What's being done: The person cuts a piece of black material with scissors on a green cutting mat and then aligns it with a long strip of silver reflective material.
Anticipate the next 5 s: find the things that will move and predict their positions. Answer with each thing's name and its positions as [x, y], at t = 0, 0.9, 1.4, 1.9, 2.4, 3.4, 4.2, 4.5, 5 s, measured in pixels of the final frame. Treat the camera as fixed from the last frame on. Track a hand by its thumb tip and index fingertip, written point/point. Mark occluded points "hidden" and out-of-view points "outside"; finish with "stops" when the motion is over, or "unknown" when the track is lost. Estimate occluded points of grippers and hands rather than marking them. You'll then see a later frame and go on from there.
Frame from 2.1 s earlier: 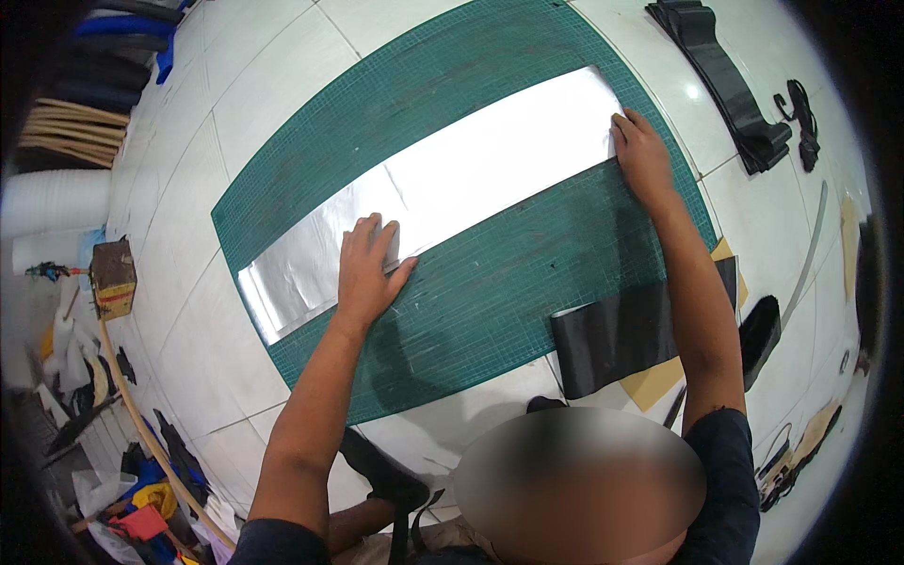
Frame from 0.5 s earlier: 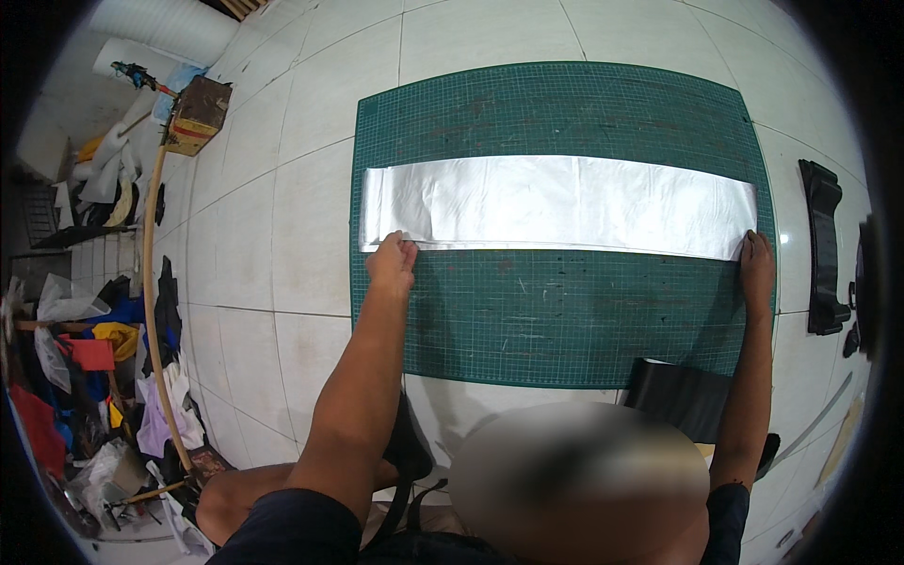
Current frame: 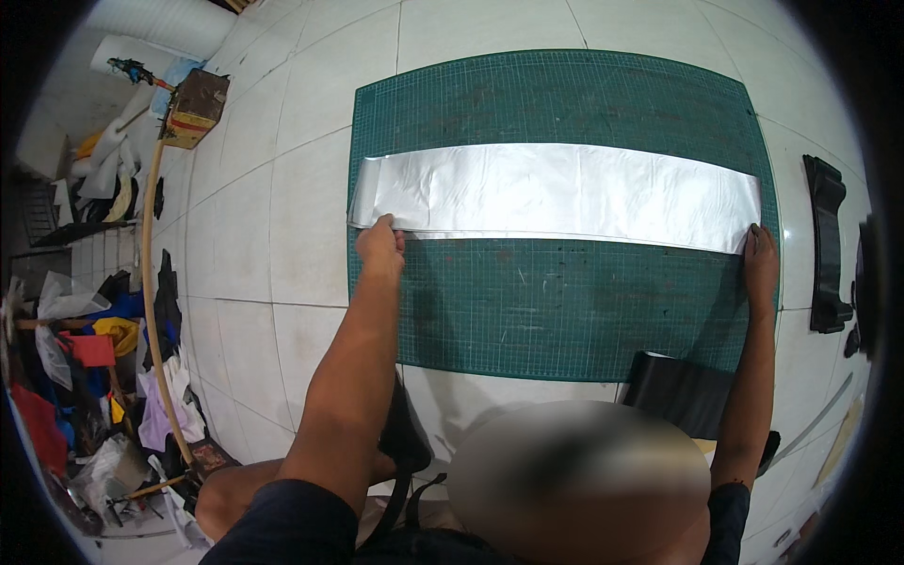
left hand: [390, 211]/[390, 221] [386, 209]/[384, 219] [366, 198]/[368, 202] [384, 193]/[377, 201] [382, 191]/[373, 191] [378, 193]/[372, 192] [381, 204]/[370, 197] [381, 202]/[362, 191] [369, 192]/[355, 210]

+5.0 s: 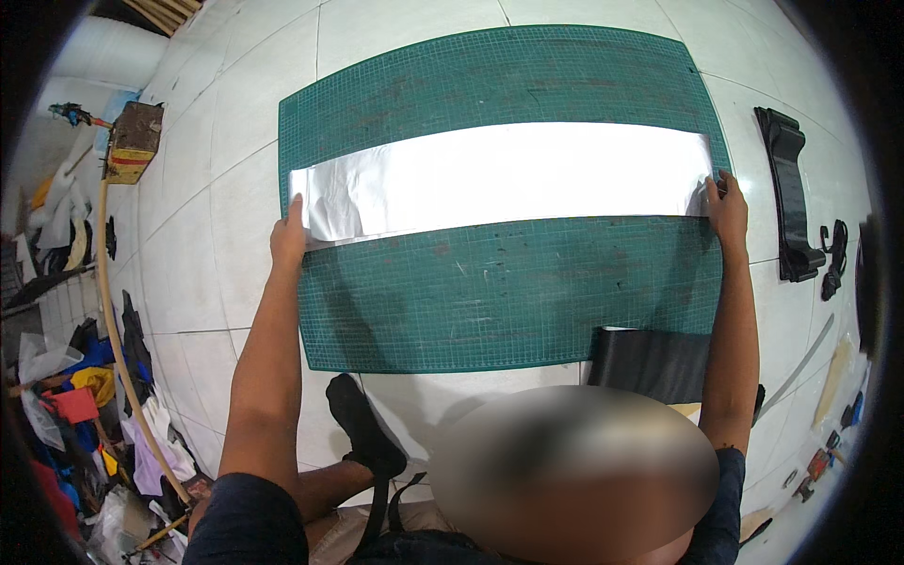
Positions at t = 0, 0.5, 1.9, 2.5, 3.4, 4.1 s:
long silver reflective strip: [499, 172] [536, 172] [531, 170] [519, 169] [513, 173] [521, 174]
left hand: [304, 204]/[295, 224] [320, 208]/[306, 210] [365, 246]/[351, 194] [362, 238]/[347, 192] [334, 194]/[329, 160] [335, 193]/[335, 162]
right hand: [709, 178]/[720, 174] [701, 177]/[718, 176] [713, 219]/[718, 192] [712, 216]/[717, 197] [693, 167]/[711, 156] [695, 165]/[705, 154]

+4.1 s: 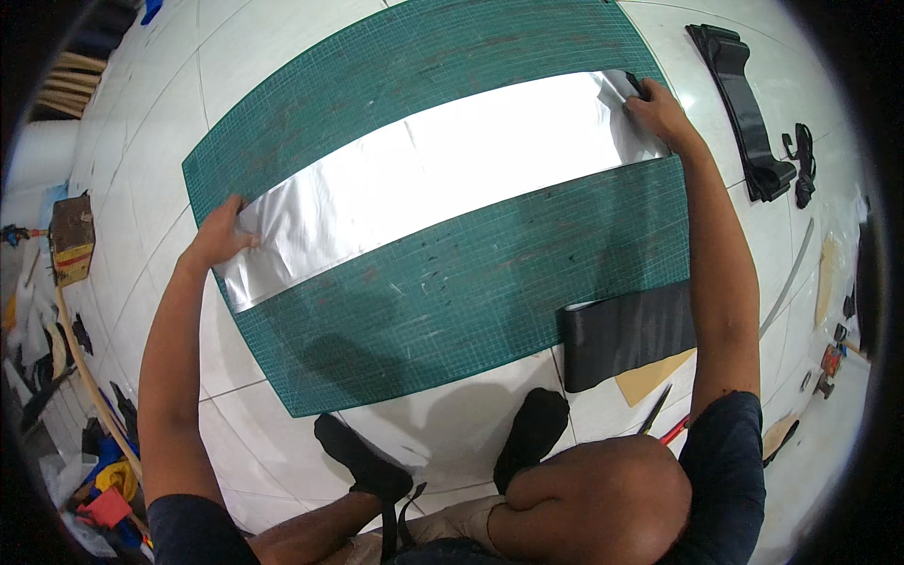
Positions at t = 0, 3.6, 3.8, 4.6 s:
long silver reflective strip: [432, 167] hidden hidden [488, 158]
left hand: [254, 243]/[246, 210] [399, 199]/[384, 152] [355, 186]/[353, 157] [207, 257]/[208, 235]

